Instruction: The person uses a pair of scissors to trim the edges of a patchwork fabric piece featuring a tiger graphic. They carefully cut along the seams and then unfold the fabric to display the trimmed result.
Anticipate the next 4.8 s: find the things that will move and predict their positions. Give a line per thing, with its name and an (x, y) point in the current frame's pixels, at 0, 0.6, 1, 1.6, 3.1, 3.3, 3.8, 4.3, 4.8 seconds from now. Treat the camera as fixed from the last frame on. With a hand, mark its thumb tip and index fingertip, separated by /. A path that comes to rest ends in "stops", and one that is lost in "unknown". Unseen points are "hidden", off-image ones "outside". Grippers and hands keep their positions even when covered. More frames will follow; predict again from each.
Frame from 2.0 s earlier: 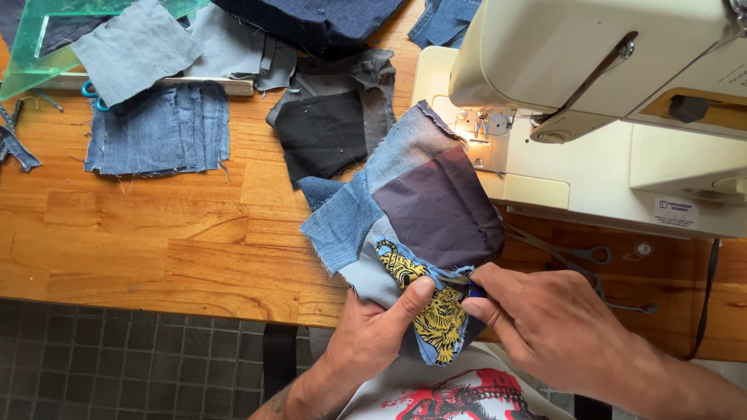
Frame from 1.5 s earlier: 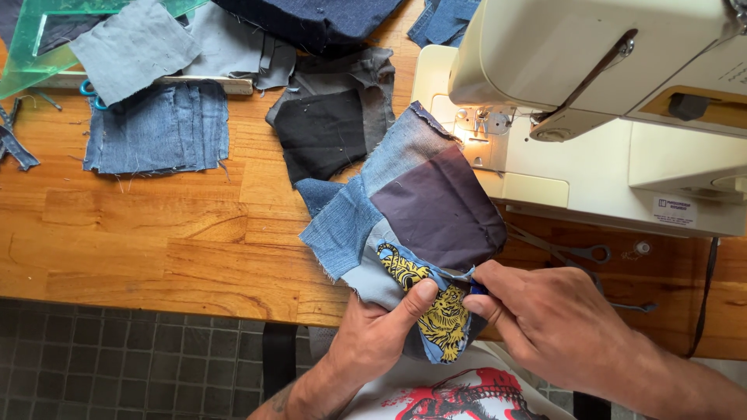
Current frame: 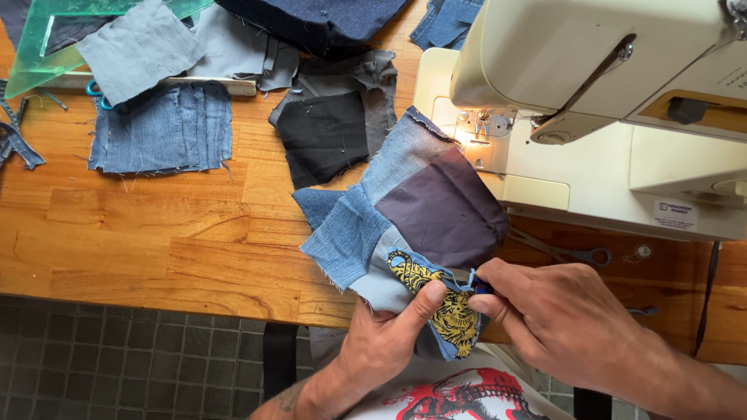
blue-handled thread snips: (476, 286) (479, 283) (484, 273) (499, 290) (489, 286) (493, 284) (490, 283) (485, 284) (484, 282)
left hand: (437, 287)/(435, 278) (440, 289)/(440, 278) (440, 286)/(435, 270) (427, 284)/(412, 259) (457, 297)/(456, 290) (456, 298)/(453, 298) (436, 284)/(428, 308) (443, 286)/(430, 311) (446, 287)/(439, 304)
right hand: (481, 301)/(498, 298) (485, 300)/(499, 297) (491, 291)/(499, 285) (506, 316)/(518, 295) (498, 305)/(524, 303) (505, 305)/(529, 301) (495, 300)/(521, 300) (498, 298)/(513, 298) (490, 296)/(514, 297)

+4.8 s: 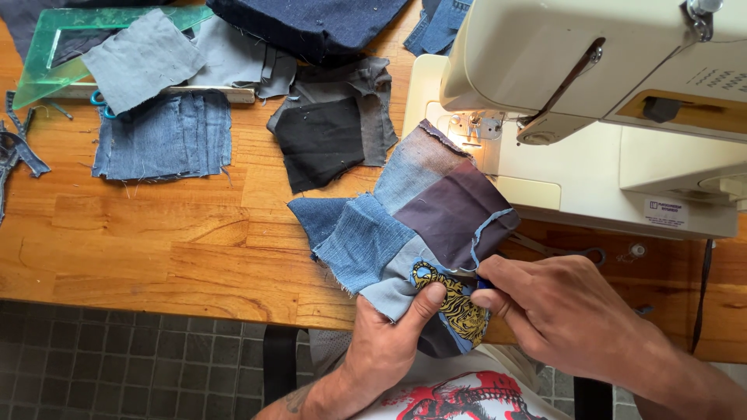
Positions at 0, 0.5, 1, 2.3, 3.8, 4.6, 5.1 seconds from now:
blue-handled thread snips: (477, 282) (478, 285) (480, 287) (477, 280) (475, 281) (481, 267) (473, 269)
left hand: (440, 287)/(434, 304) (447, 294)/(429, 320) (446, 298)/(445, 295) (434, 286)/(434, 267) (441, 299)/(440, 277) (430, 297)/(429, 270) (425, 293)/(427, 266)
right hand: (484, 296)/(508, 297) (481, 301)/(511, 302) (486, 302)/(514, 304) (483, 296)/(508, 296) (479, 300)/(496, 287) (485, 289)/(496, 273) (475, 290)/(485, 270)

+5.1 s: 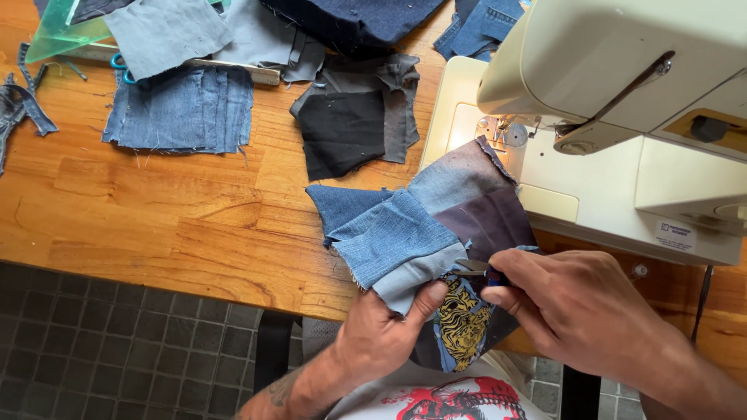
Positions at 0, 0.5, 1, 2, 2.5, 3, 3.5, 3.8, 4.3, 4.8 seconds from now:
denim patchwork panel with tiger graphic: (434, 251) (435, 255) (432, 262) (428, 274) (429, 278) (425, 280) (424, 284) (425, 283) (427, 285) (415, 301)
blue-handled thread snips: (488, 273) (487, 271) (495, 266) (488, 269) (490, 270) (497, 271) (480, 285) (480, 286) (478, 284) (482, 278)
left hand: (441, 292)/(442, 266) (444, 287)/(451, 264) (442, 280)/(456, 263) (441, 287)/(457, 280) (448, 290)/(457, 286) (445, 314)/(450, 291) (438, 332)/(394, 316) (442, 334)/(372, 305) (438, 330)/(402, 309) (443, 236)/(392, 263)
right hand: (489, 294)/(500, 275) (488, 291)/(501, 279) (499, 287)/(509, 270) (489, 288)/(508, 282) (494, 287)/(511, 282) (505, 286)/(511, 272) (484, 308)/(522, 294) (485, 308)/(524, 294) (488, 302)/(525, 285) (491, 297)/(531, 278)

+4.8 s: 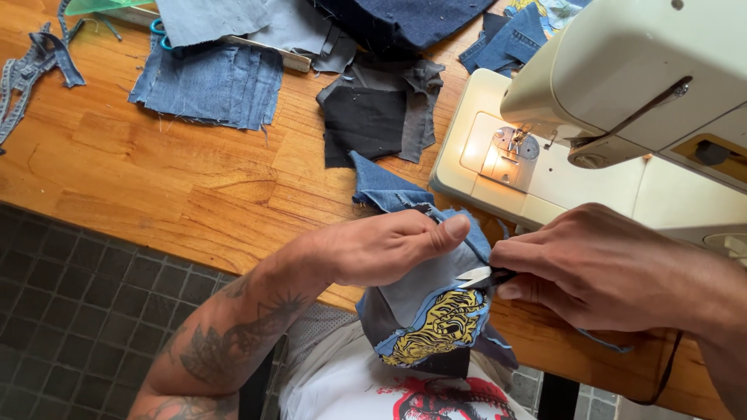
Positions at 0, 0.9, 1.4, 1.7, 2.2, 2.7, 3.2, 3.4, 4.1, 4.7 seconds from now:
denim patchwork panel with tiger graphic: (430, 286) (423, 280) (424, 283) (422, 283) (423, 283) (433, 262) (418, 240) (413, 227) (406, 190) (324, 168)
blue-handled thread snips: (490, 276) (488, 267) (486, 272) (483, 271) (493, 261) (507, 222) (494, 216) (513, 221) (559, 237) (446, 197)
left hand: (465, 227)/(411, 249) (462, 213)/(413, 246) (468, 216)/(418, 251) (468, 216)/(418, 251) (463, 213)/(418, 251) (432, 185)/(466, 222) (378, 145)/(413, 180) (360, 125)/(411, 153) (384, 166)/(390, 135) (291, 129)/(286, 95)
right hand: (497, 296)/(537, 281) (500, 286)/(537, 273) (496, 292)/(525, 275) (494, 291)/(523, 274) (503, 281)/(545, 266) (474, 237)/(511, 228) (458, 222)/(502, 224) (472, 220)/(513, 236) (505, 223)/(535, 243) (396, 208)/(437, 203)

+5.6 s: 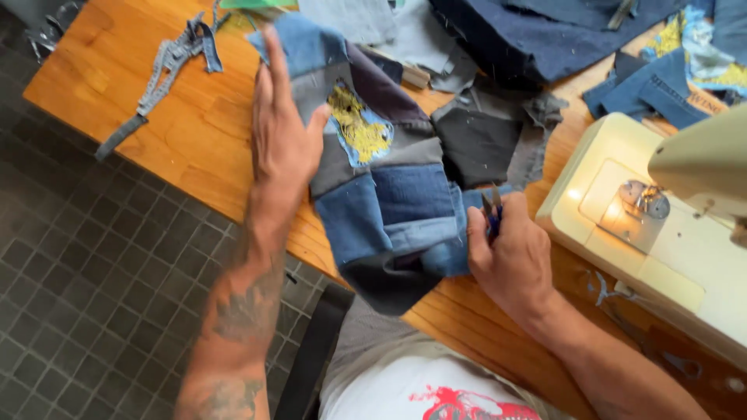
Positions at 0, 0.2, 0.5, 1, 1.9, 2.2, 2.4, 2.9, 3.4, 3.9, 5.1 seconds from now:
denim patchwork panel with tiger graphic: (373, 175) (375, 170) (373, 203) (370, 204) (386, 209) (384, 207) (386, 204) (386, 185) (403, 191) (420, 187) (420, 187)
blue-handled thread snips: (493, 216) (480, 211) (400, 252) (425, 273) (482, 283) (439, 286) (444, 283) (432, 311) (486, 133) (507, 135) (569, 135)
blue denim scrap with seam: (656, 89) (656, 89) (656, 89) (656, 89) (656, 89) (656, 89) (656, 89) (656, 89) (656, 89) (656, 89) (677, 33)
left hand: (328, 109)/(266, 35) (353, 146)/(317, 91) (371, 200)/(355, 201) (385, 197)/(340, 112) (372, 208)/(351, 125) (296, 92)/(228, 53) (299, 89)/(282, 86) outside (489, 144)/(501, 119) (499, 109)/(506, 114) (693, 15)/(682, 22)
right hand: (474, 215)/(499, 221) (450, 199)/(462, 205) (392, 265)/(408, 246) (396, 306)/(434, 271) (480, 284)/(499, 274) (444, 276)/(447, 268) (449, 275)/(453, 268) (444, 302)/(420, 285) (487, 244)/(489, 209) (493, 255)/(519, 217) (478, 258)/(475, 227)

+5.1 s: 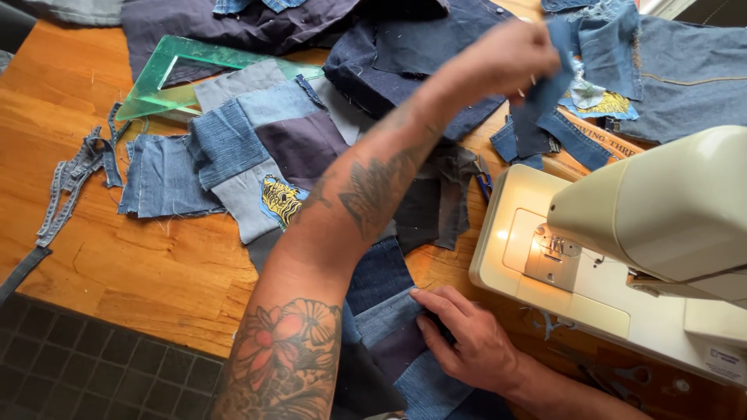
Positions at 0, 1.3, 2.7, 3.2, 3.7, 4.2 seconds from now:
denim patchwork panel with tiger graphic: (356, 262) (341, 309) (327, 290) (298, 221) (310, 187) (315, 187)
blue denim scrap with seam: (545, 84) (564, 150) stops
left hand: (556, 64)/(549, 70) (337, 289)/(332, 273) (294, 247)/(309, 229) (268, 49)/(255, 42) (265, 35)/outside (269, 178)/(238, 168)
right hand: (421, 322)/(412, 292) (413, 327)/(401, 319) (380, 393)/(365, 347) (379, 372)/(365, 360) (374, 391)/(357, 354) (377, 394)/(357, 374)

